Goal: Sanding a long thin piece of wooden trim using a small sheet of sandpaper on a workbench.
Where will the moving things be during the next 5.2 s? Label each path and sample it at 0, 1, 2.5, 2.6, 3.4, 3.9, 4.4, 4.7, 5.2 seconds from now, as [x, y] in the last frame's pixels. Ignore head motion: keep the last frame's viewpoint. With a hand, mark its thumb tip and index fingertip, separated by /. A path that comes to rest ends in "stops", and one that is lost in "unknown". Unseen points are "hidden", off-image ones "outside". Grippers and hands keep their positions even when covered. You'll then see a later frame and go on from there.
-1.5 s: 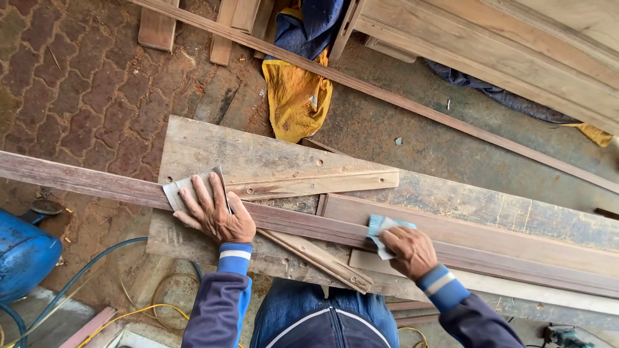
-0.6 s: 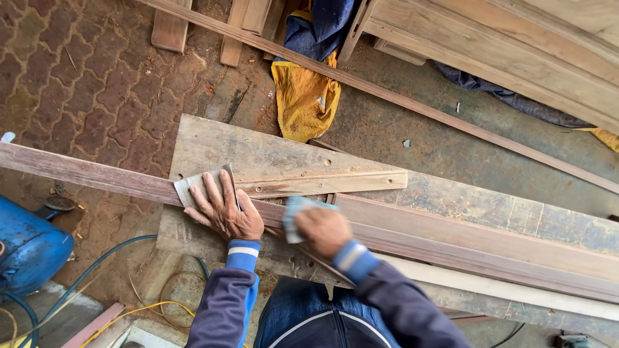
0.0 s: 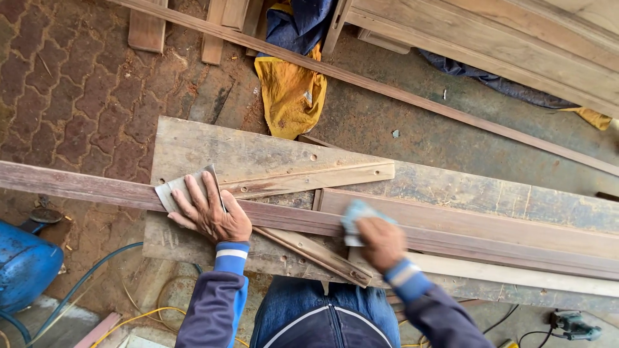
folded blue sandpaper: [362, 220] [421, 229] [341, 220] [391, 229] [551, 248] [550, 251] [494, 252] [467, 241] [485, 240]
grey sandpaper sheet: [189, 191] [190, 193] [193, 192] [191, 195] [442, 237] [361, 230] stops
left hand: [227, 191]/[207, 172] [225, 191]/[208, 172] [227, 191]/[210, 173] [226, 191]/[210, 172] [463, 249]/[477, 232] [388, 220]/[365, 206] [390, 219]/[368, 204] stops
right hand: [359, 236]/[358, 226] [422, 245]/[423, 231] [335, 231]/[336, 224] [389, 239]/[387, 229] [548, 248]/[551, 250] [541, 261]/[549, 257] [490, 264]/[492, 256] [466, 263]/[465, 241] [481, 260]/[484, 245]

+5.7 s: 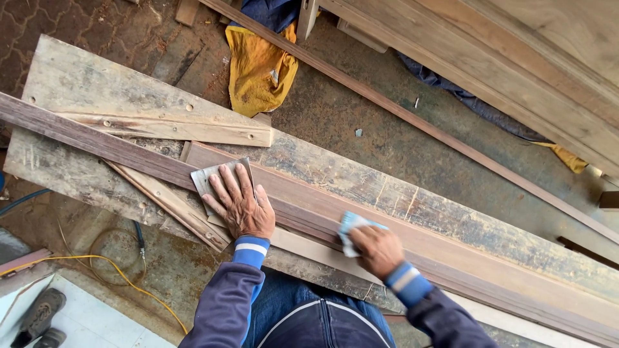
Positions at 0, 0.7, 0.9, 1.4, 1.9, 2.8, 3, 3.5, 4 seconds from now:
folded blue sandpaper: [357, 231] [369, 241] [339, 231] [364, 232] [398, 249] [504, 282] [544, 299] [544, 300] [538, 301]
grey sandpaper sheet: [223, 186] [222, 182] [222, 181] [224, 182] [226, 183] [221, 186] [362, 241] [417, 259] [481, 285]
left hand: [260, 187]/[238, 165] [263, 189]/[241, 166] [262, 189]/[239, 165] [261, 188]/[239, 165] [261, 189]/[239, 166] [250, 190]/[232, 167] [365, 269]/[388, 248] [402, 294]/[429, 282] [466, 317]/[485, 304]
right hand: [355, 253]/[347, 233] [372, 261]/[366, 242] [342, 249]/[342, 238] [357, 245]/[359, 237] [383, 262]/[397, 248] [498, 275]/[498, 280] [541, 297]/[540, 301] [533, 300]/[540, 304] [531, 303]/[532, 306]

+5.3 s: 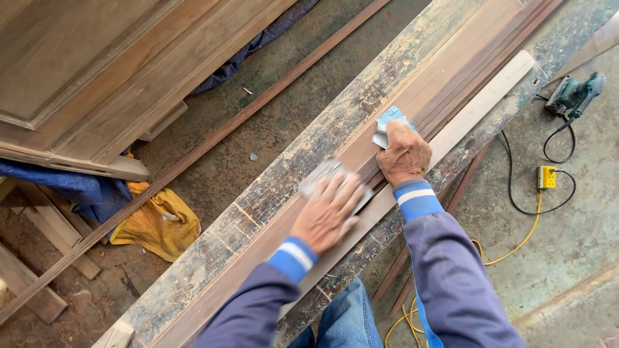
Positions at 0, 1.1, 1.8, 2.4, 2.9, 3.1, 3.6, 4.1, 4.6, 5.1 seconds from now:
folded blue sandpaper: [392, 127] [392, 127] [332, 179] [314, 202] [380, 143] [311, 211] [411, 102] stops
grey sandpaper sheet: [335, 188] [266, 261] [206, 316] [206, 318] [208, 316] [210, 315] [220, 306] [305, 222] [366, 155] [348, 175]
left hand: [360, 220]/[361, 185] [292, 296]/[293, 260] outside/[230, 322] outside/[227, 323] [226, 335]/[232, 321] [235, 331]/[241, 315] [240, 326]/[246, 310] [324, 254]/[330, 221] [387, 190]/[388, 157] [377, 205]/[378, 173]
right hand: [386, 135]/[390, 138] [386, 134]/[391, 136] [319, 185]/[325, 188] [300, 207]/[307, 210] [355, 148]/[361, 155] [300, 218]/[310, 223] [404, 112]/[409, 109] stops

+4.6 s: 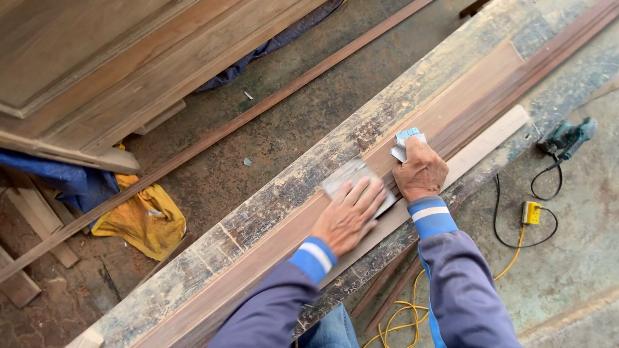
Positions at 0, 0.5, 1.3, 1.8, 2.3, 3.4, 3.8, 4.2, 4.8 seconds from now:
folded blue sandpaper: [408, 144] [405, 146] [410, 143] [409, 141] [241, 285] [248, 282] [244, 291] [345, 192] [335, 197]
grey sandpaper sheet: [358, 189] [338, 206] [360, 190] outside outside outside outside outside outside
left hand: [374, 227]/[379, 194] [363, 240]/[368, 207] [376, 231]/[383, 198] outside outside outside outside outside outside
right hand: [403, 152]/[407, 150] [402, 148]/[407, 150] [406, 150]/[411, 150] [401, 145]/[407, 152] [247, 294]/[240, 291] [247, 287]/[248, 290] [236, 296]/[243, 300] [334, 190]/[341, 199] [328, 196]/[335, 206]

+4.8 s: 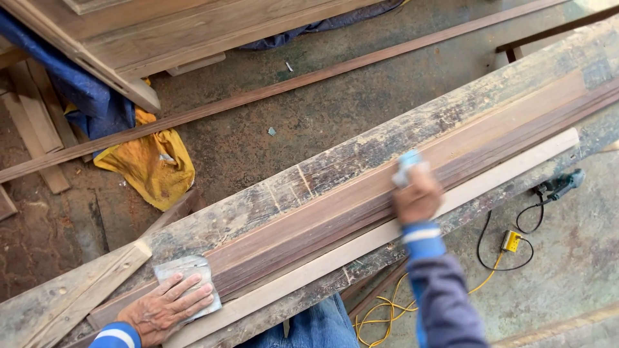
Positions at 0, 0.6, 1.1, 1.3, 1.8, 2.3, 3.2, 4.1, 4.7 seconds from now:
folded blue sandpaper: [409, 167] [332, 238] [405, 204] [397, 213] [404, 203] [423, 198] [342, 225] [334, 225] [305, 249]
right hand: [403, 165]/[406, 176] [325, 240]/[331, 244] [391, 219]/[395, 205] [386, 228]/[389, 214] [390, 217]/[393, 205] [415, 206]/[419, 196] [342, 234]/[339, 223] [341, 230]/[346, 214] [303, 264]/[295, 248]

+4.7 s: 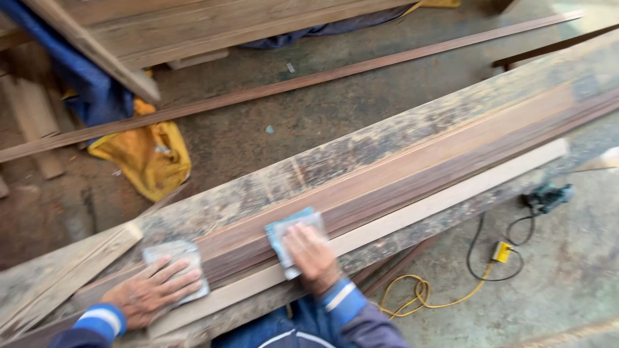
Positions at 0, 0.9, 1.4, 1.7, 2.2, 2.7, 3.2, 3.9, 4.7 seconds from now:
folded blue sandpaper: [296, 239] [212, 266] [285, 238] [193, 271] [150, 292] [180, 288] [189, 283] [368, 200] [512, 145]
grey sandpaper sheet: [176, 271] [73, 306] [74, 305] [74, 304] [76, 306] [73, 305] [71, 304] [320, 203] [317, 208]
left hand: [165, 301]/[200, 281] [68, 338]/[103, 313] [72, 335]/[102, 315] [71, 335]/[103, 314] [72, 337]/[106, 311] [71, 336]/[104, 313] [70, 338]/[101, 314] [323, 231]/[346, 210] [320, 237]/[343, 217]
right hand: [293, 254]/[286, 237] [204, 278]/[202, 262] [269, 246]/[271, 235] [199, 280]/[182, 270] [150, 301]/[130, 295] [184, 293]/[172, 284] [196, 291]/[182, 276] [365, 214]/[359, 196] [502, 149]/[507, 140]

